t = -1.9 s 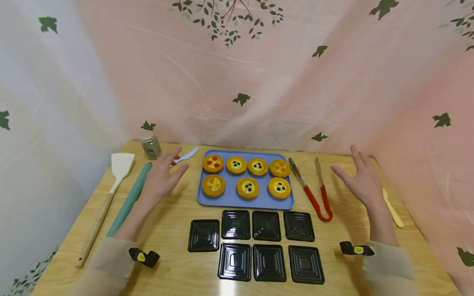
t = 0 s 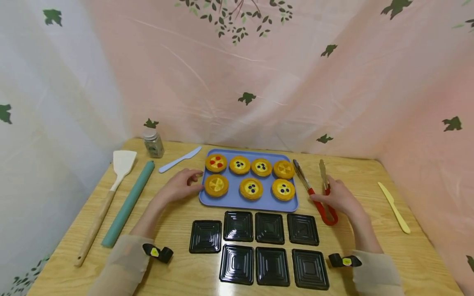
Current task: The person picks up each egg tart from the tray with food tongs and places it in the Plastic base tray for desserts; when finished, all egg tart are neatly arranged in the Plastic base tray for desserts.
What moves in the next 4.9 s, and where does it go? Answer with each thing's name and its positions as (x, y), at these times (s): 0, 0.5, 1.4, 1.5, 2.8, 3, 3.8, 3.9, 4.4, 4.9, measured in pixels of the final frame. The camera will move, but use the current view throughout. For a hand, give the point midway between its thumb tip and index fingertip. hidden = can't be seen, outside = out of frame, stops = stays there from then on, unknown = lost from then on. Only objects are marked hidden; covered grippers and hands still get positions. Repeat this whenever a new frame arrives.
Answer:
red-handled metal tongs: (319, 191) (319, 191) (325, 189) (327, 189) (322, 160) (317, 158) (284, 151) (278, 150) (260, 149) (251, 151)
right hand: (318, 186) (318, 186) (325, 190) (328, 189) (323, 161) (318, 158) (283, 153) (278, 151) (258, 150) (249, 154)

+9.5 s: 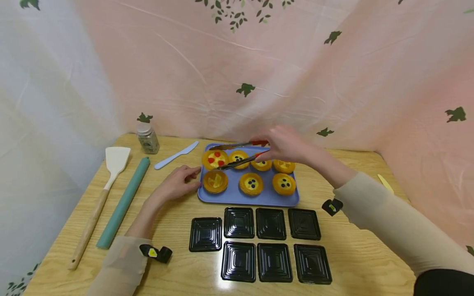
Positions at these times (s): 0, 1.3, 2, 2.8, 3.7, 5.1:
red-handled metal tongs: (253, 150) (250, 194) (247, 206) stops
egg tart with strawberries: (216, 160) (208, 217) (207, 231) stops
right hand: (252, 152) (247, 199) (244, 210) (241, 211) (240, 211) (244, 211)

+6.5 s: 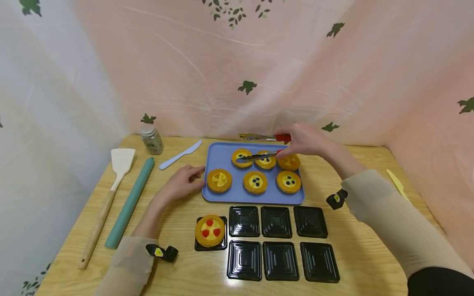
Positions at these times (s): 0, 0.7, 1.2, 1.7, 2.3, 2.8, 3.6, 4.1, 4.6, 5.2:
red-handled metal tongs: (276, 146) (275, 152) (274, 153) (273, 153) (273, 153) (274, 151) (284, 162) (288, 187) (289, 200) (287, 203)
egg tart with blueberries: (242, 159) (242, 159) (242, 159) (242, 158) (242, 158) (242, 155) (245, 163) (246, 189) (247, 204) (247, 210)
right hand: (275, 148) (273, 153) (272, 154) (272, 155) (272, 155) (273, 152) (283, 164) (287, 189) (289, 202) (287, 205)

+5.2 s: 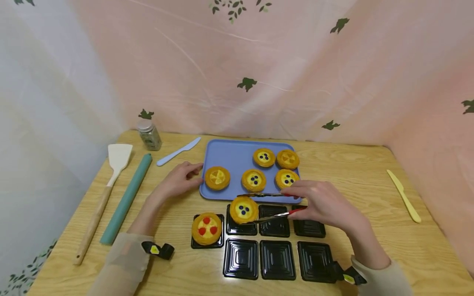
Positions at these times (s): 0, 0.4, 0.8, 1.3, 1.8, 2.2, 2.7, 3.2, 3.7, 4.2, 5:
red-handled metal tongs: (285, 204) (283, 205) (283, 207) (281, 208) (281, 209) (281, 209) (282, 210) (284, 205) (297, 182) (300, 156) (299, 153)
right hand: (285, 206) (283, 209) (281, 210) (280, 211) (280, 211) (280, 212) (281, 212) (282, 206) (295, 185) (299, 158) (299, 154)

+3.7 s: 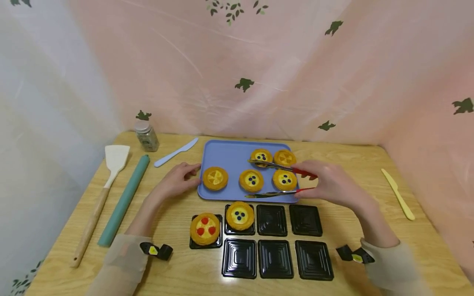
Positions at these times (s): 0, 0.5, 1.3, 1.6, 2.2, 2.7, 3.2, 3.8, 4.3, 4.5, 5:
red-handled metal tongs: (295, 181) (297, 156) (296, 153) (295, 153) (294, 154) (293, 154) (295, 153) (315, 161) (318, 185) (319, 188) (318, 198)
egg tart with blueberries: (261, 158) (261, 158) (261, 158) (261, 158) (261, 159) (260, 159) (261, 156) (274, 159) (274, 184) (274, 189) (274, 204)
right hand: (293, 184) (296, 158) (296, 154) (295, 155) (293, 156) (293, 156) (295, 154) (314, 164) (316, 186) (316, 190) (315, 201)

